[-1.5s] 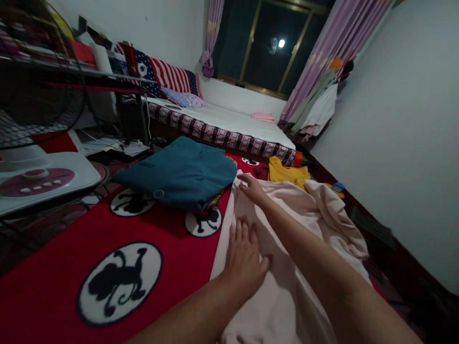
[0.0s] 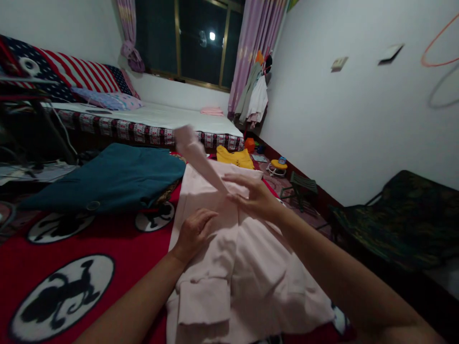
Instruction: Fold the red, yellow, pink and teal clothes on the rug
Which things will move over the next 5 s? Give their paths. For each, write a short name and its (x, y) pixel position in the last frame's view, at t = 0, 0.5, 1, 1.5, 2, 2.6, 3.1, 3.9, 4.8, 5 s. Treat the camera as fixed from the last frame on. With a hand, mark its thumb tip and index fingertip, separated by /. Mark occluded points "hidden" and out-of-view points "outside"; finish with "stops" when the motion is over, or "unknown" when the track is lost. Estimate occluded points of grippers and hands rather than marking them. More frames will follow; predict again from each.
pale pink sweatshirt: (233, 253) (233, 248) (231, 251) (232, 255) (219, 245) (220, 246) (213, 234) (220, 226) stops
left hand: (212, 221)/(219, 217) (209, 219)/(216, 207) (202, 207)/(210, 203) (194, 163)/(201, 165) (180, 171)/(186, 175) (208, 166)/(215, 167) (141, 184)/(147, 188) (227, 200)/(224, 201) (224, 198)/(225, 195) (223, 199)/(214, 177)
right hand: (231, 192)/(225, 179) (289, 265)/(296, 243) (292, 266)/(300, 260) (288, 252)/(284, 249) (246, 240)/(245, 233) (255, 181)/(251, 186) (228, 233)/(221, 226) (235, 196)/(231, 194) (224, 166)/(225, 166) (235, 157)/(237, 158)

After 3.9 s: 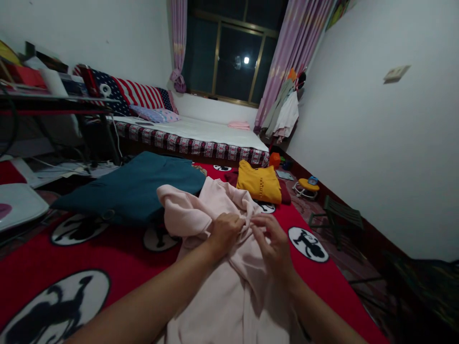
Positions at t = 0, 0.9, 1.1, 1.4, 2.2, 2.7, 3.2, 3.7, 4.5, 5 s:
pale pink sweatshirt: (233, 263) (233, 258) (236, 255) (229, 255) (226, 267) (227, 265) (228, 283) (229, 287) (229, 297) (230, 297)
left hand: (245, 227)/(242, 228) (242, 224)/(244, 220) (241, 224)/(233, 196) (225, 204)/(224, 198) (212, 212)/(210, 213) (243, 201)/(247, 197) (240, 231)/(246, 229) (226, 254)/(235, 253) (215, 239)/(221, 246) (240, 302)/(231, 312)
right hand: (256, 227)/(251, 224) (246, 184)/(246, 185) (259, 175)/(261, 176) (257, 181)/(260, 178) (239, 235)/(238, 219) (235, 245)/(235, 224) (263, 248)/(258, 236) outside outside outside

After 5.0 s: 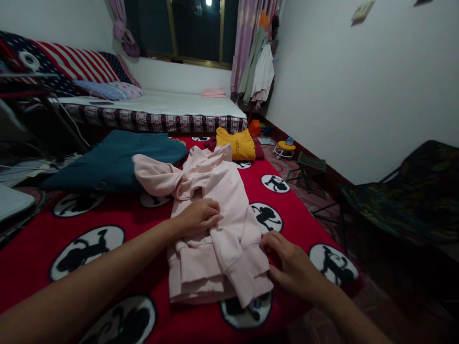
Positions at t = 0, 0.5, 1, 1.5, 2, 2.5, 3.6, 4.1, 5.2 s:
pale pink sweatshirt: (215, 218) (217, 220) (216, 218) (216, 224) (216, 225) (210, 218) (217, 217) (217, 218) (218, 208)
left hand: (222, 218)/(218, 227) (212, 226)/(226, 218) (217, 216)/(220, 217) (238, 190)/(243, 192) (236, 195)/(237, 178) (193, 207)/(196, 209) (208, 212)/(217, 202) (208, 224)/(213, 220) (193, 205)/(196, 200)
right hand: (274, 266)/(263, 254) (282, 268)/(273, 263) (272, 266)/(260, 263) (270, 261)/(260, 265) (271, 284)/(276, 282) (234, 207)/(234, 212) (243, 188)/(241, 184) (241, 203)/(239, 191) (235, 148)/(236, 147)

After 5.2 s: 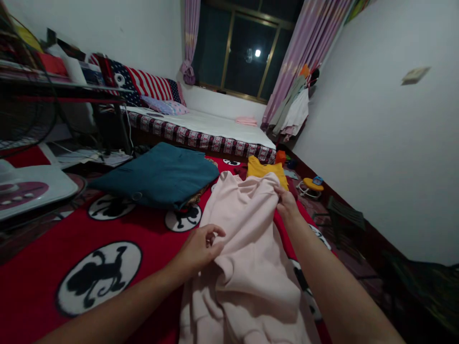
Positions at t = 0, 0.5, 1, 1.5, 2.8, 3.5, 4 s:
pale pink sweatshirt: (245, 253) (242, 245) (243, 238) (242, 227) (245, 240) (243, 251) (246, 265)
left hand: (221, 244)/(224, 237) (251, 228)/(253, 218) (253, 246)/(254, 225) (249, 237)/(241, 206) (242, 228)/(251, 228) (240, 226)/(249, 218) (236, 224)/(242, 220)
right hand: (273, 185)/(273, 183) (264, 182)/(261, 180) (248, 170)/(249, 167) (235, 168)/(235, 167) (261, 185)/(259, 177) (246, 198)/(242, 194) (291, 271)/(280, 269)

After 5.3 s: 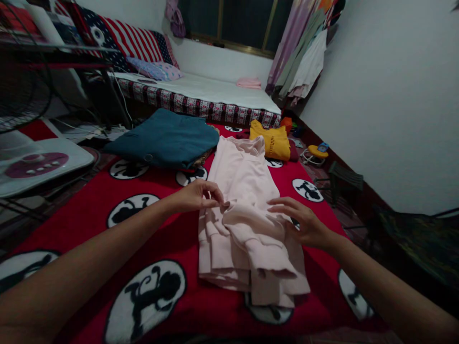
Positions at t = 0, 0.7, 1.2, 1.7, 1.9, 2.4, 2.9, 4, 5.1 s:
pale pink sweatshirt: (245, 205) (247, 208) (248, 209) (246, 209) (247, 208) (245, 206) (246, 210) (248, 205) (251, 215)
left hand: (220, 205)/(222, 206) (239, 188)/(231, 193) (235, 186)/(232, 186) (234, 169)/(232, 177) (236, 176)/(235, 181) (226, 174)/(225, 178) (223, 177)/(222, 178) (220, 258)/(227, 261) (238, 206)/(243, 196)
right hand: (286, 222)/(268, 213) (263, 188)/(267, 183) (260, 193)/(260, 191) (264, 163)/(265, 166) (256, 164)/(261, 158) (254, 156)/(257, 153) (252, 163)/(249, 153) (286, 211)/(273, 210) (281, 245)/(258, 230)

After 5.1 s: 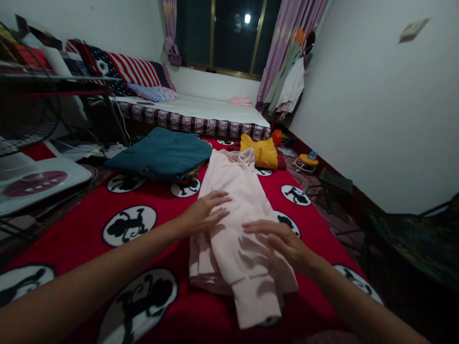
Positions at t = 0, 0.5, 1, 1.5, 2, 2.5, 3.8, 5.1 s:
pale pink sweatshirt: (238, 218) (237, 217) (236, 214) (235, 217) (235, 218) (233, 216) (232, 213) (234, 187)
left hand: (227, 211)/(232, 202) (225, 204)/(230, 192) (227, 249)/(228, 238) (222, 231)/(223, 236) (236, 213)/(230, 204) (236, 226)/(246, 217) (194, 262)/(202, 268) (214, 160)/(208, 164)
right hand: (263, 242)/(244, 231) (264, 244)/(247, 231) (259, 231)/(259, 237) (260, 216)/(262, 222) (256, 205)/(257, 202) (245, 227)/(238, 210) (251, 251)/(237, 252) (260, 169)/(262, 169)

